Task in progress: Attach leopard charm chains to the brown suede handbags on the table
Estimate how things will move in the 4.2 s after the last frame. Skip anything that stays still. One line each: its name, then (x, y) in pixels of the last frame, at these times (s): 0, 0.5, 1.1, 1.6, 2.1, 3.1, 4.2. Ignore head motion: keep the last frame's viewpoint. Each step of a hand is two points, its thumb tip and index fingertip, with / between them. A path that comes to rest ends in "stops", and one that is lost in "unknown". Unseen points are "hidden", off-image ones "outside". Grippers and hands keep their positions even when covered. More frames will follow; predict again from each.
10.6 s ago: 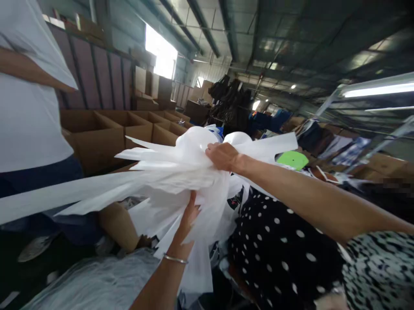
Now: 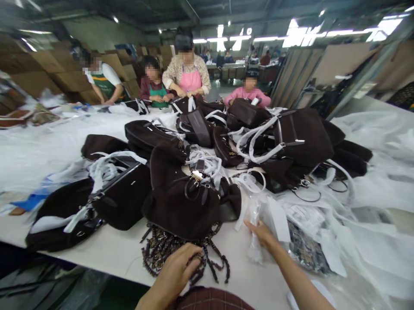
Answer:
brown suede handbag with wrapped handles: (186, 198) (186, 202) (154, 214) (147, 217) (149, 219) (135, 213) (135, 213)
leopard charm chain: (196, 177) (196, 177) (196, 177) (189, 200) (195, 202) (187, 205) (180, 212)
clear plastic bag: (256, 226) (246, 224) stops
left hand: (196, 262)/(203, 253) (169, 199)/(172, 200) (166, 242)/(170, 237) (166, 232)/(169, 228) (159, 200)/(161, 193) (169, 202)/(172, 200) (167, 204)/(170, 207)
right hand: (246, 219)/(250, 223) (215, 194)/(216, 196) (168, 202)/(184, 186) (174, 206)/(180, 196) (183, 208)/(182, 201) (183, 199)/(187, 195) (169, 205)/(171, 202)

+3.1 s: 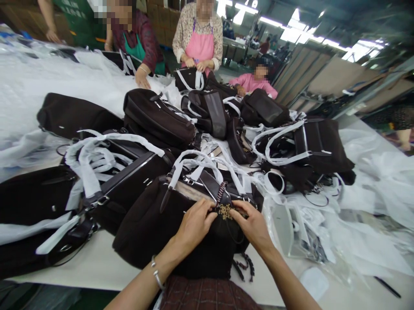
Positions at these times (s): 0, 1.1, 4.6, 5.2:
leopard charm chain: (224, 211) (227, 224) hidden (208, 234)
right hand: (231, 209)/(231, 203) (235, 226)/(233, 219) unknown

